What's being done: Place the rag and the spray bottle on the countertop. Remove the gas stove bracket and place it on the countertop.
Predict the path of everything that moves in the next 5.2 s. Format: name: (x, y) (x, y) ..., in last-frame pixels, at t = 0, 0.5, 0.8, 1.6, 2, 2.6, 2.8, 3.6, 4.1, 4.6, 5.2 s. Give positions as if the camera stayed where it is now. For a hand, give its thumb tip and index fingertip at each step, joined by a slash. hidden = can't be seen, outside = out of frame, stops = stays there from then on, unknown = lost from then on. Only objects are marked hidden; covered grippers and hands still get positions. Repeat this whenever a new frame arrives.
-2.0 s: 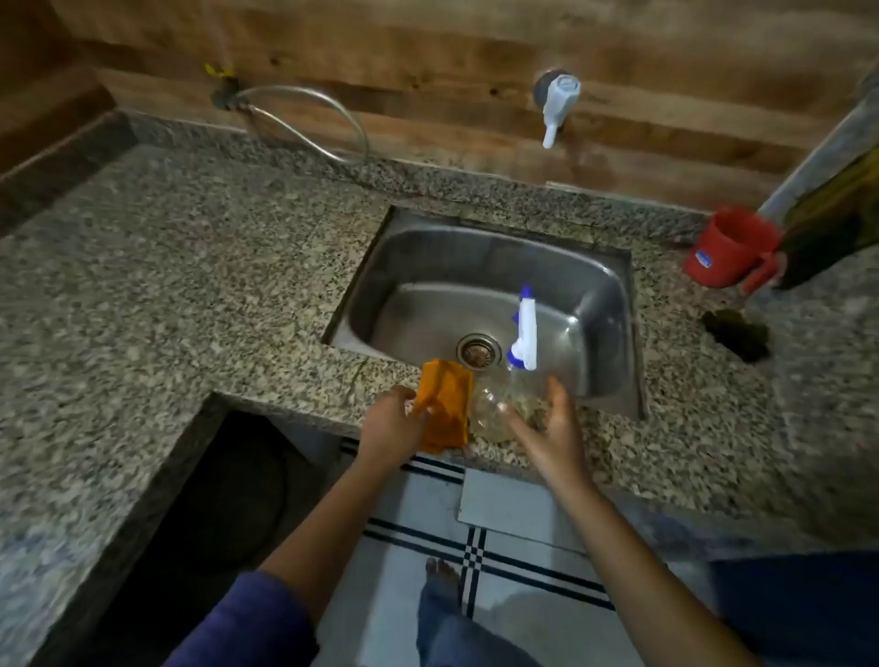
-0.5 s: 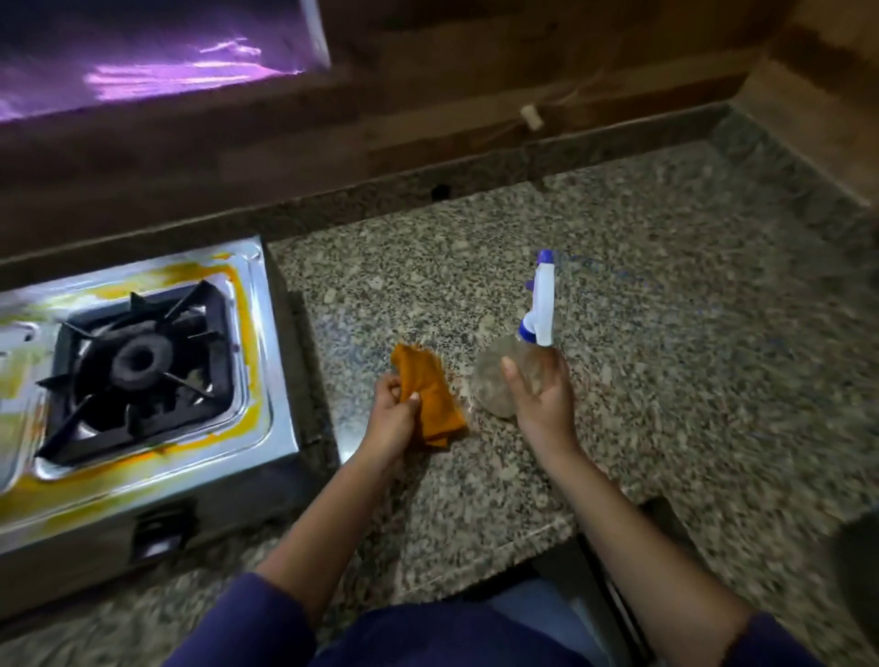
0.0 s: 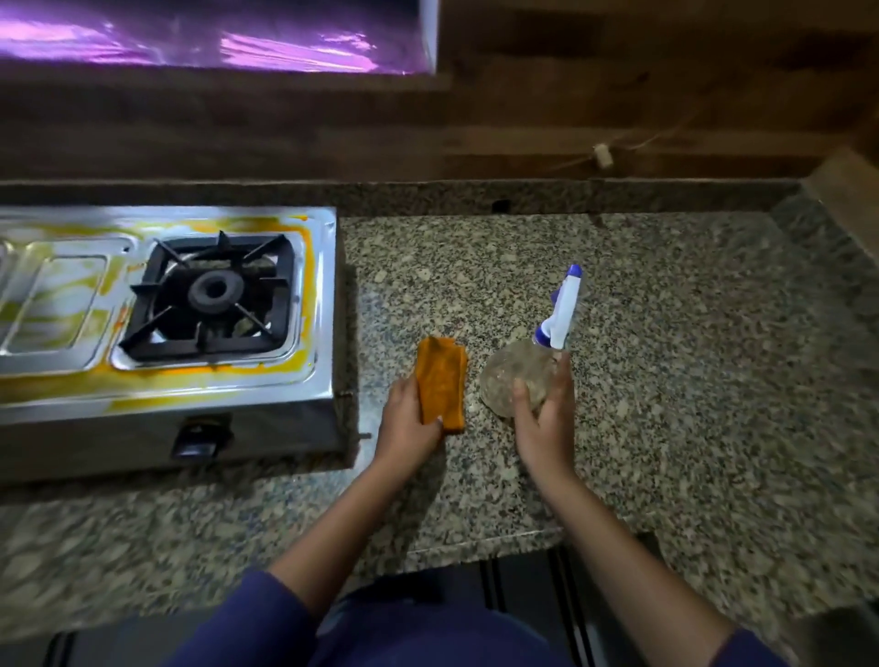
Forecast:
black square stove bracket: (211, 297) (211, 297) (211, 297) (191, 284) (133, 274) (38, 289) (55, 283) outside outside outside outside
left hand: (441, 417)/(422, 373) (299, 472)/(297, 435) (108, 487)/(60, 438) (51, 498)/(52, 427) outside outside outside outside outside outside outside
right hand: (520, 380)/(566, 347) (395, 436)/(399, 403) (262, 385)/(263, 355) (243, 306)/(247, 294) (182, 307)/(181, 288) (95, 300)/(88, 293) (111, 297)/(102, 285) outside outside outside outside

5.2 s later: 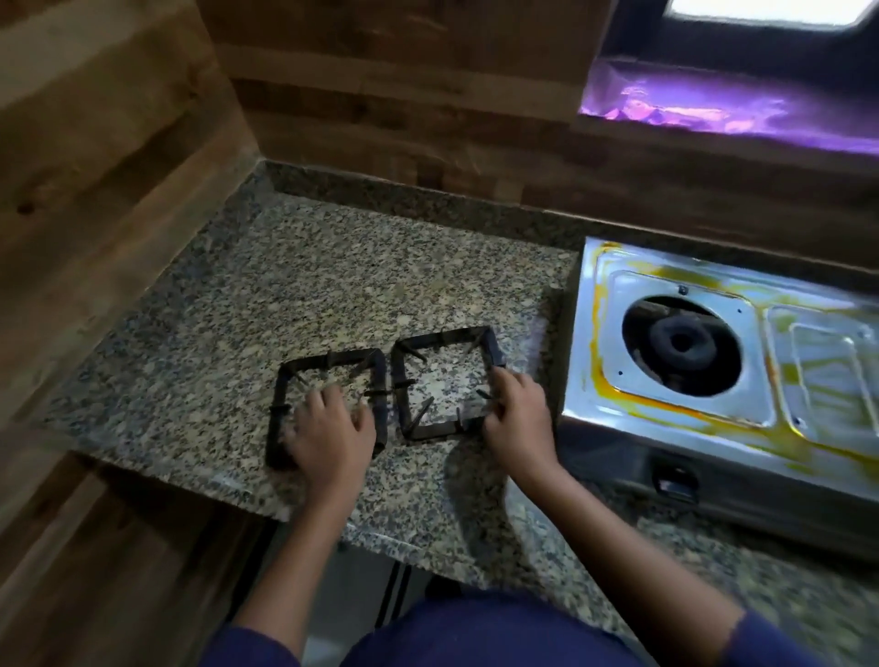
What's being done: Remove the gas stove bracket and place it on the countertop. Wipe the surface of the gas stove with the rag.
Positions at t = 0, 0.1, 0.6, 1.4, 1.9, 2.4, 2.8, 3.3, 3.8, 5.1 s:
orange rag: outside outside outside outside outside outside (843, 410) outside outside (822, 351)
black square stove bracket: (448, 384) (444, 385) (485, 383) stops
left hand: (361, 408)/(335, 399) (409, 388)/(387, 372) outside outside outside outside outside outside outside outside
right hand: (494, 408)/(493, 369) (505, 398)/(501, 361) outside outside outside outside (875, 467)/(823, 401) outside outside (876, 382)/(820, 345)

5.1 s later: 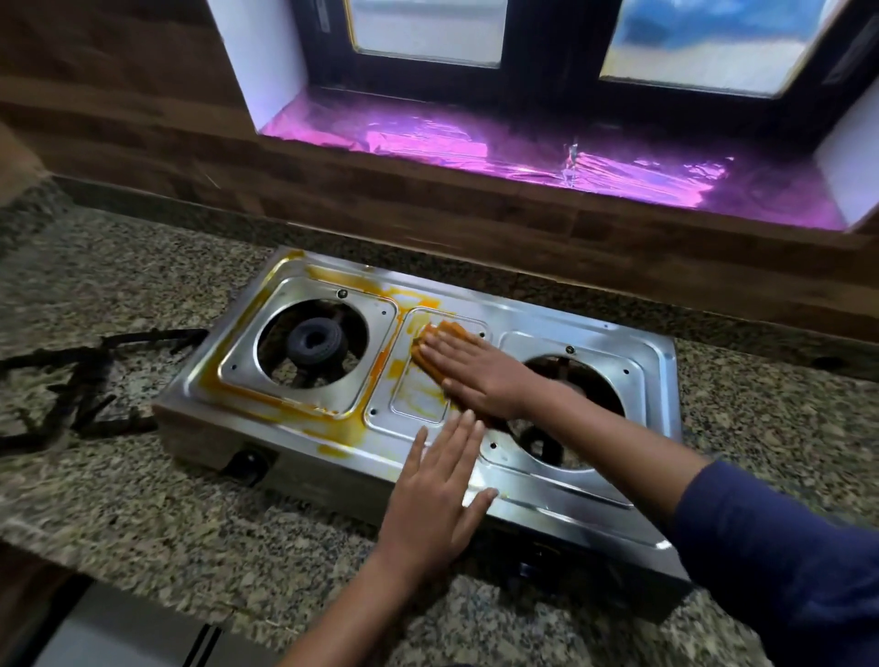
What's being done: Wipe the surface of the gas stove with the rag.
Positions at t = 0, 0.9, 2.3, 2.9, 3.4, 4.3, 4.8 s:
orange rag: (442, 349) (439, 318) (285, 394) (281, 397) (224, 333) (355, 233) (403, 292)
left hand: (492, 483)/(476, 424) (328, 506)/(326, 449) (230, 459)/(227, 407) (176, 438)/(173, 394) (91, 368)/(136, 343) (208, 335)/(226, 297) (220, 328)/(247, 300)
right hand: (445, 376)/(426, 343) (408, 320)/(442, 296) (268, 423)/(282, 383) (244, 417)/(269, 372) (181, 339)/(219, 304) (369, 212)/(366, 214) (412, 273)/(434, 260)

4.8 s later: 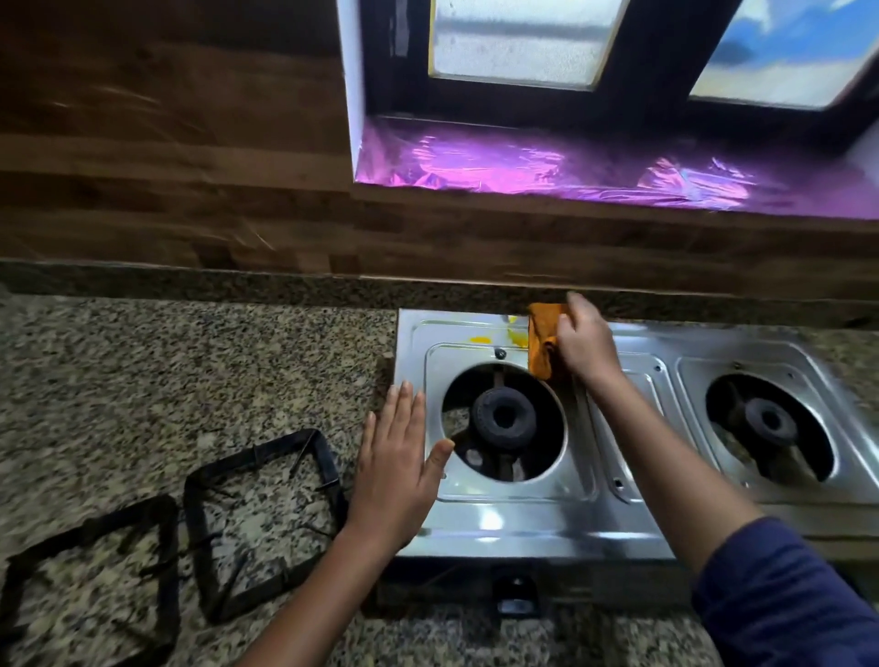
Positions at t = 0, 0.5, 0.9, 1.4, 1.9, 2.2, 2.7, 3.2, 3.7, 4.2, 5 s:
orange rag: (547, 337) (394, 312) (344, 397) (381, 617) (401, 555) (433, 538) (872, 538) (853, 512) (871, 516) (823, 416) (859, 477)
left hand: (446, 438)/(419, 389) (442, 437)/(401, 380) (351, 435)/(329, 382) (354, 455)/(391, 402) (378, 459)/(404, 418) (415, 436)/(412, 416) (743, 525)/(702, 469) (783, 497)/(736, 457) (772, 500)/(729, 458) (757, 496)/(726, 460) (877, 514)/(831, 476)
right hand: (565, 316)/(573, 297) (394, 324)/(407, 293) (367, 408)/(355, 377) (417, 625)/(369, 604) (439, 582)/(406, 542) (441, 599)/(412, 566) outside (870, 535)/(860, 504) (815, 493)/(804, 454) (834, 416)/(834, 391) (875, 484)/(858, 446)

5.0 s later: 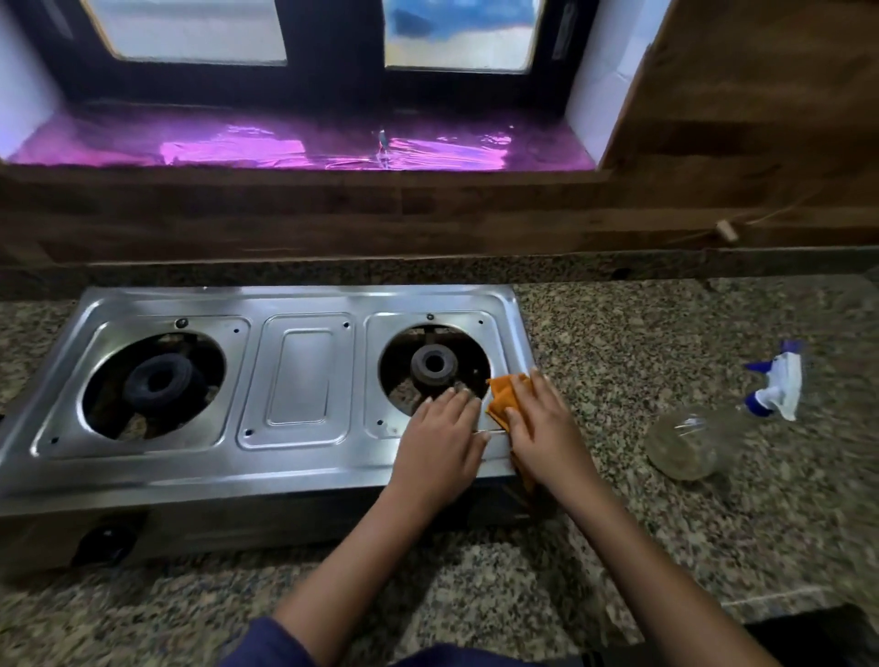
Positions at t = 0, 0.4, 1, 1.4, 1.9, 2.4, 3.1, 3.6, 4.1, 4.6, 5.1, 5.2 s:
orange rag: (507, 406) (490, 351) (576, 374) (478, 339) (490, 413) (525, 465) (674, 445) (671, 460) (677, 460) (685, 411) (714, 451) (703, 446)
left hand: (484, 434)/(473, 406) (478, 411)/(465, 386) (485, 423)/(472, 395) (484, 431)/(475, 403) (481, 431)/(471, 401) (495, 424)/(486, 413) (678, 443)/(646, 449) (716, 415)/(688, 427) (711, 404)/(701, 416) (625, 364)/(603, 321) (653, 404)/(630, 410) (646, 378)/(627, 401)
right hand: (511, 409)/(515, 378) (496, 348)/(497, 323) (580, 356)/(581, 334) (483, 340)/(487, 317) (500, 421)/(493, 384) (534, 462)/(510, 443) (688, 409)/(646, 403) (695, 449)/(687, 390) (710, 415)/(684, 395) (758, 385)/(795, 383) (802, 333)/(824, 322) (779, 329)/(799, 325)

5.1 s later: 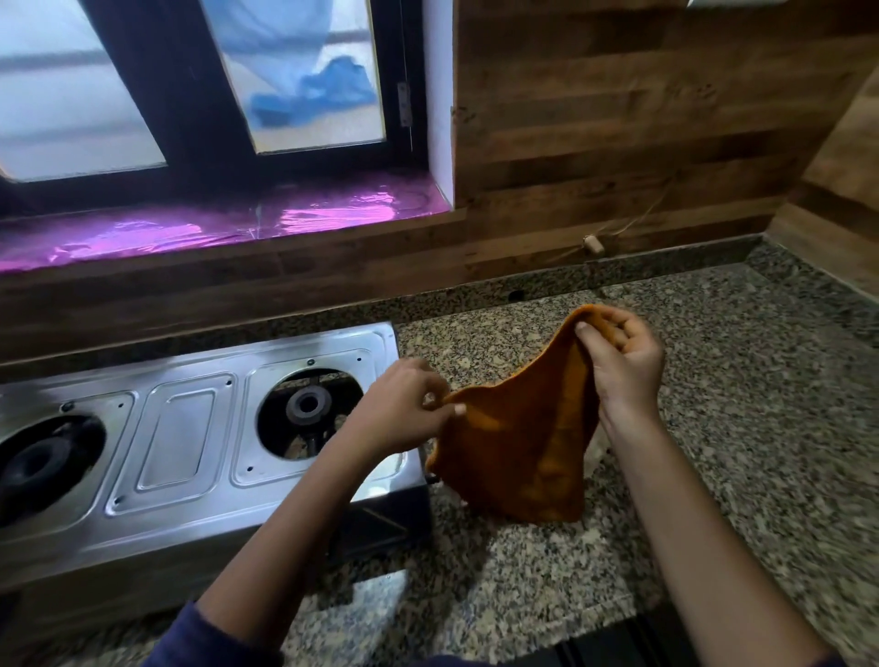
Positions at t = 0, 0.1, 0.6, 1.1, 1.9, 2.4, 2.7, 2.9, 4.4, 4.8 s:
orange rag: (522, 440) (517, 437) (468, 465) (481, 465) (476, 429) (487, 418) (464, 435) (456, 434) (463, 462) (370, 463)
left hand: (466, 406)/(438, 415) (459, 384)/(441, 408) (466, 384)/(468, 409) (466, 447)/(477, 419) (444, 384)/(437, 387) (451, 351)/(463, 382) (465, 423)/(452, 390) (456, 418)/(441, 388) (434, 470)/(415, 468) (321, 467)/(307, 447)
right hand: (581, 321)/(593, 308) (566, 321)/(580, 315) (461, 430)/(471, 427) (513, 414)/(484, 402) (522, 371)/(512, 374) (519, 338)/(520, 332) (493, 419)/(512, 394) (491, 430)/(504, 392) (479, 464)/(477, 451) (396, 408)/(404, 387)

